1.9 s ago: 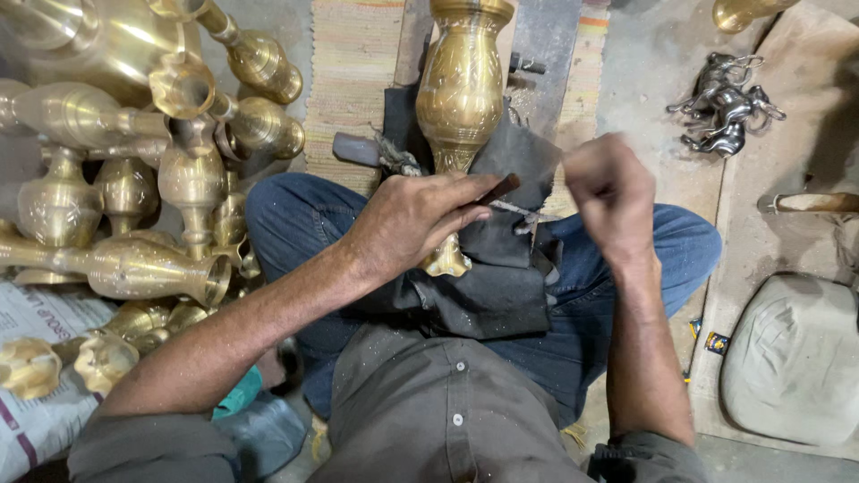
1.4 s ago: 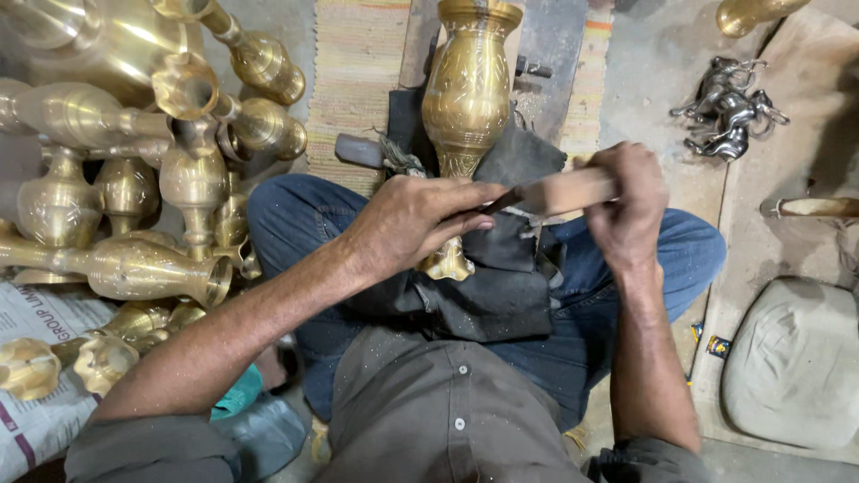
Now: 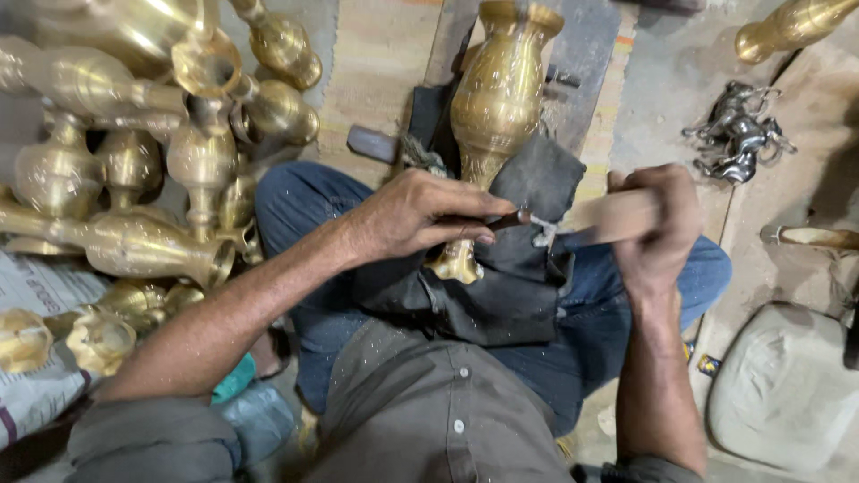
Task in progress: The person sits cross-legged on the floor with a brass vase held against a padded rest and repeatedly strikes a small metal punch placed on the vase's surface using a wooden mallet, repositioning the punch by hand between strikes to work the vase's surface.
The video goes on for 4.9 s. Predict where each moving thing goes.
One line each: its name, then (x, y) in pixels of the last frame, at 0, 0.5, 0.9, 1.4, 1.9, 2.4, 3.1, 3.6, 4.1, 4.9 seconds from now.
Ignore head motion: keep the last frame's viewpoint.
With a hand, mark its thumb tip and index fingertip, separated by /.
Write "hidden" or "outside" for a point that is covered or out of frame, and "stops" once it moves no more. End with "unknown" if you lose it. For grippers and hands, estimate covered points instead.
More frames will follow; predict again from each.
wooden stick mallet: (620, 215) (662, 193) (657, 196) (683, 193) (544, 40) (564, 76) (626, 173) (640, 191) (577, 212) (612, 224)
small metal punch: (505, 220) (500, 222) (499, 223) (502, 231) (421, 161) (506, 217) (515, 216) (520, 221) (514, 226) (515, 237)
left hand: (485, 243)/(509, 214) (476, 242)/(504, 215) (475, 244)/(506, 210) (479, 249)/(512, 219) (431, 193)/(434, 155) (502, 241)/(512, 200) (502, 243)/(516, 208) (508, 246)/(524, 211) (496, 250)/(516, 220) (491, 256)/(518, 227)
right hand: (609, 181)/(626, 177) (613, 199)/(630, 189) (600, 197)/(624, 185) (608, 202)/(634, 201) (494, 128)/outside (509, 111)/outside (577, 167)/(602, 165) (574, 172)/(595, 171) (574, 172)/(592, 174) (588, 188)/(606, 193)

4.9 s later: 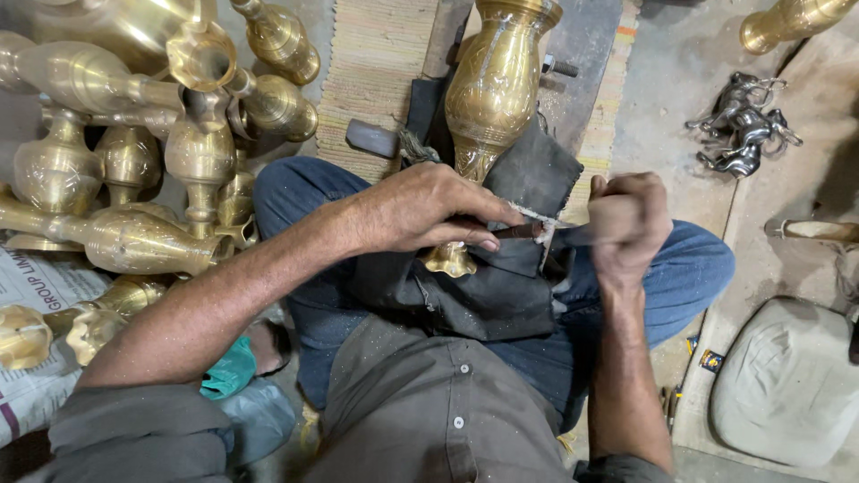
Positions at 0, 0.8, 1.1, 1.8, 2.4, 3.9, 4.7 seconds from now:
wooden stick mallet: (613, 219) (581, 218) (607, 235) (572, 196) (584, 37) (575, 46) (540, 116)
small metal punch: (515, 232) (497, 236) (499, 237) (483, 215) (384, 173) (428, 175) (444, 171)
left hand: (491, 251)/(518, 221) (481, 255)/(512, 227) (477, 254)/(513, 227) (464, 241)/(486, 225) (401, 195)/(399, 165) (451, 194)/(443, 164) (461, 195)/(449, 165)
right hand: (589, 181)/(608, 187) (598, 196)/(615, 194) (598, 204)/(613, 188) (585, 204)/(600, 166) (514, 139)/outside (529, 114)/outside (557, 118)/(580, 83)

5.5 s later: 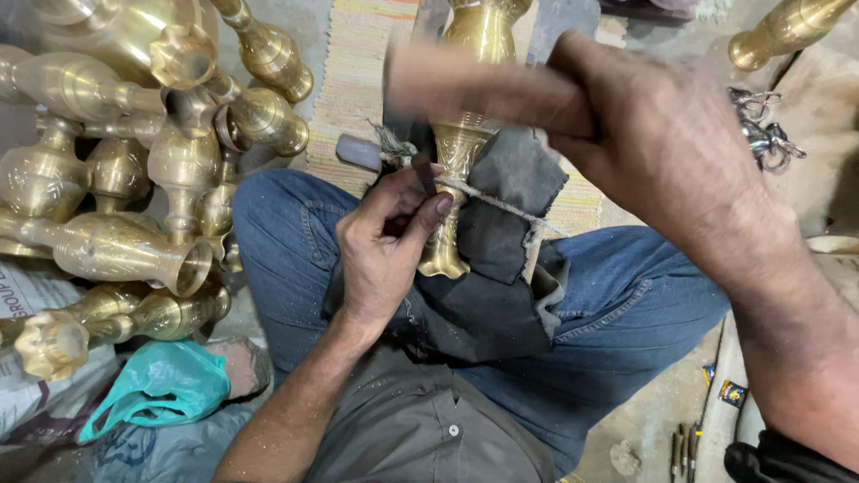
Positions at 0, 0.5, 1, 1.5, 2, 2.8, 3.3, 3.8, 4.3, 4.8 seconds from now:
wooden stick mallet: (530, 98) (544, 136) (539, 149) (536, 138) (550, 191) (540, 189) (542, 215) (531, 203) (560, 216) (553, 212)
small metal punch: (424, 176) (428, 188) (434, 203) (429, 205) (423, 208) (413, 214) hidden hidden hidden hidden
left hand: (445, 203)/(430, 168) (445, 206)/(425, 178) (448, 216)/(433, 198) (446, 224)/(431, 203) (439, 242)/(426, 219) (429, 235)/(414, 207) (420, 250)/(415, 219) (425, 246)/(414, 221) (428, 255)/(420, 221) (438, 242)/(433, 215)
right hand: (547, 134)/(571, 89) (563, 139)/(580, 112) (568, 148)/(584, 120) (553, 167)/(585, 133) (578, 161)/(587, 154) (556, 185)/(580, 162) (575, 198)/(589, 171) (568, 206)/(587, 179) (588, 185)/(602, 185) (578, 193)/(596, 182)

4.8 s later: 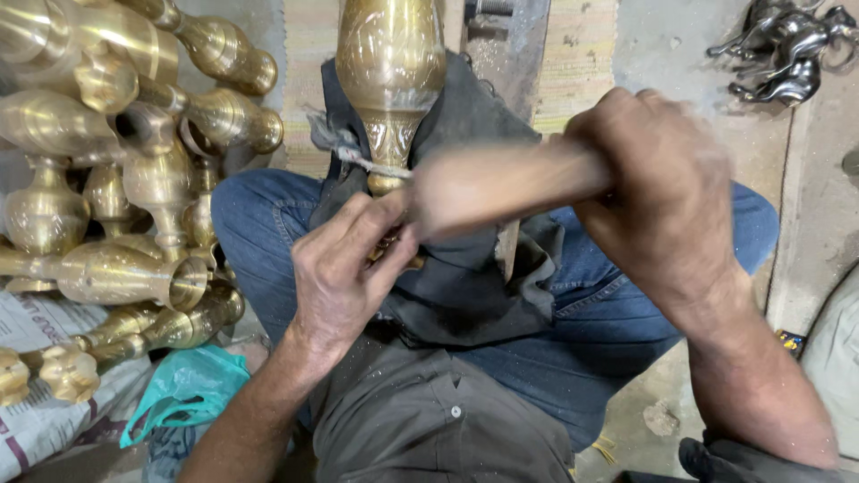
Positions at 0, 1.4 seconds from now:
wooden stick mallet: (530, 178) outside
engraved brass vase: (391, 81) (425, 69)
left hand: (415, 227)/(400, 201) (382, 200)/(372, 171)
right hand: (558, 151)/(575, 136) (472, 70)/outside

